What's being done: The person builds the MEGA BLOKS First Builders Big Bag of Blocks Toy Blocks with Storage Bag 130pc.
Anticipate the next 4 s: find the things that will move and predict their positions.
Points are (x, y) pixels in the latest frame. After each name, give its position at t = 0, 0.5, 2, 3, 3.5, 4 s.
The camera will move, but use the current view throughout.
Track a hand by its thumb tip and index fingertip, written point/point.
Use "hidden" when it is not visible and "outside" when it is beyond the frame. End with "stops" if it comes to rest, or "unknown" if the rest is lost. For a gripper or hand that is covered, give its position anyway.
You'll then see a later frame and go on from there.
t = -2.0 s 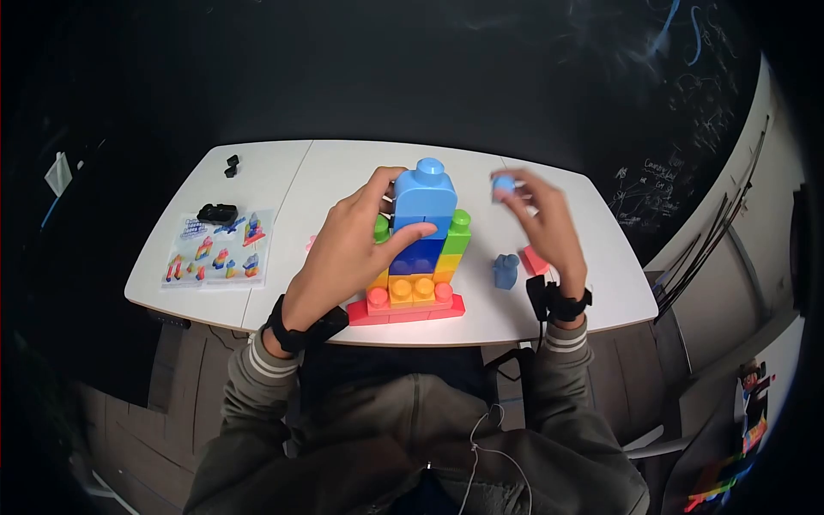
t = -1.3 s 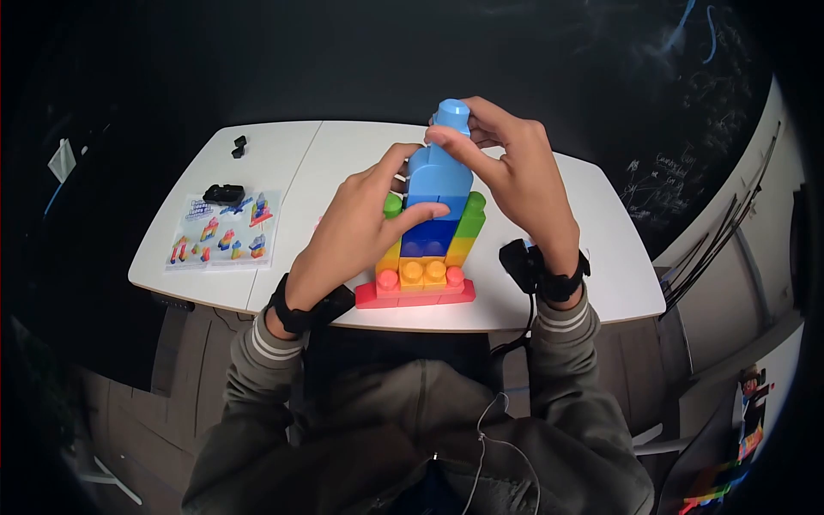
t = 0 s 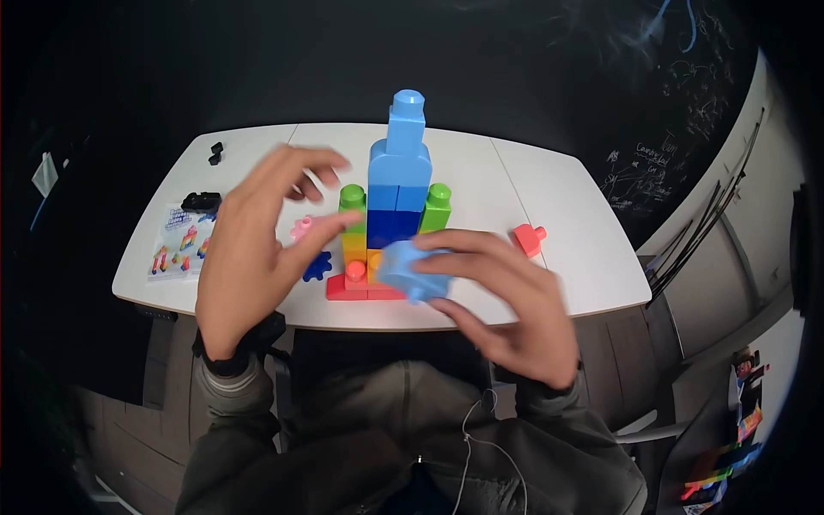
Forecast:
multicolored block tower: (393, 223) (393, 223) (393, 223) (393, 223) (386, 212) (393, 204)
light blue block with axle peg: (412, 270) (366, 257) (366, 251) (366, 251) (360, 235) (368, 209)
dark blue gear: (317, 265) (317, 265) (317, 265) (314, 267) (343, 248) (341, 214)
left hand: (354, 217)/(338, 168) (355, 259)/(361, 234) (184, 222)/(183, 195) (307, 276)/(293, 255) (337, 260)/(329, 234) (331, 216)/(328, 208)
right hand: (441, 304)/(422, 258) (387, 269)/(365, 244) (532, 249)/(540, 224) (468, 249)/(476, 194) (391, 261)/(398, 231) (386, 246)/(405, 226)

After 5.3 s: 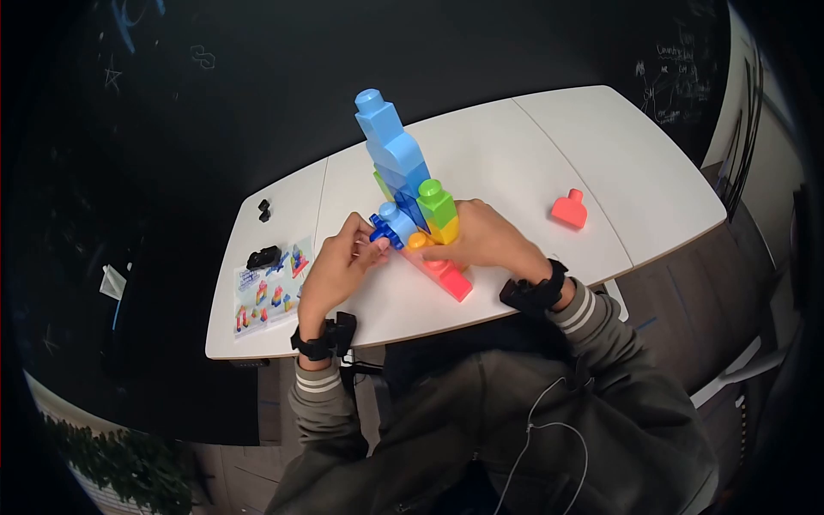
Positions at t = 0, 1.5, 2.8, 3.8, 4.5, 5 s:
multicolored block tower: (416, 209) (406, 205) (393, 179) (385, 158) (384, 160) (393, 160)
small light blue block: (377, 117) (398, 108) (374, 97) (359, 87) (352, 88) (359, 87)
light blue block with axle peg: (397, 220) (384, 225) (374, 200) (366, 168) stops
red block with axle peg: (569, 210) (419, 272) (403, 215) hidden (389, 187) (388, 186)
dark blue gear: (384, 232) (387, 234) (369, 207) (357, 181) stops
pink gear: hidden (360, 217) (383, 236) (358, 229) (367, 202) (372, 199)
left hand: (383, 238)/(372, 236) (358, 217)/(352, 214) (386, 252)/(373, 225) (359, 238)/(351, 219) (355, 201)/(363, 190) (365, 196)/(366, 191)
right hand: (419, 261)/(435, 227) (442, 270)/(410, 267) (420, 234)/(404, 220) (388, 198)/(375, 189) (403, 155)/(418, 120) (399, 190)/(410, 158)

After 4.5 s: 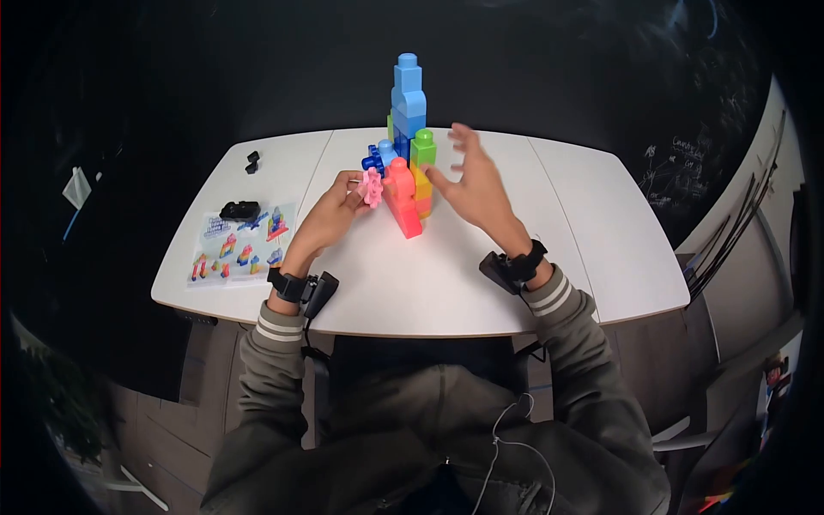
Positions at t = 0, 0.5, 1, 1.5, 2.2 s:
left hand: (362, 183)/(371, 175) (374, 182)/(374, 177) (373, 179)/(373, 178) (371, 175)/(368, 176) (381, 179)/(376, 183)
right hand: (431, 156)/(455, 128) (408, 188)/(426, 161) (407, 189)/(424, 164) (408, 191)/(423, 167) (407, 196)/(422, 169)

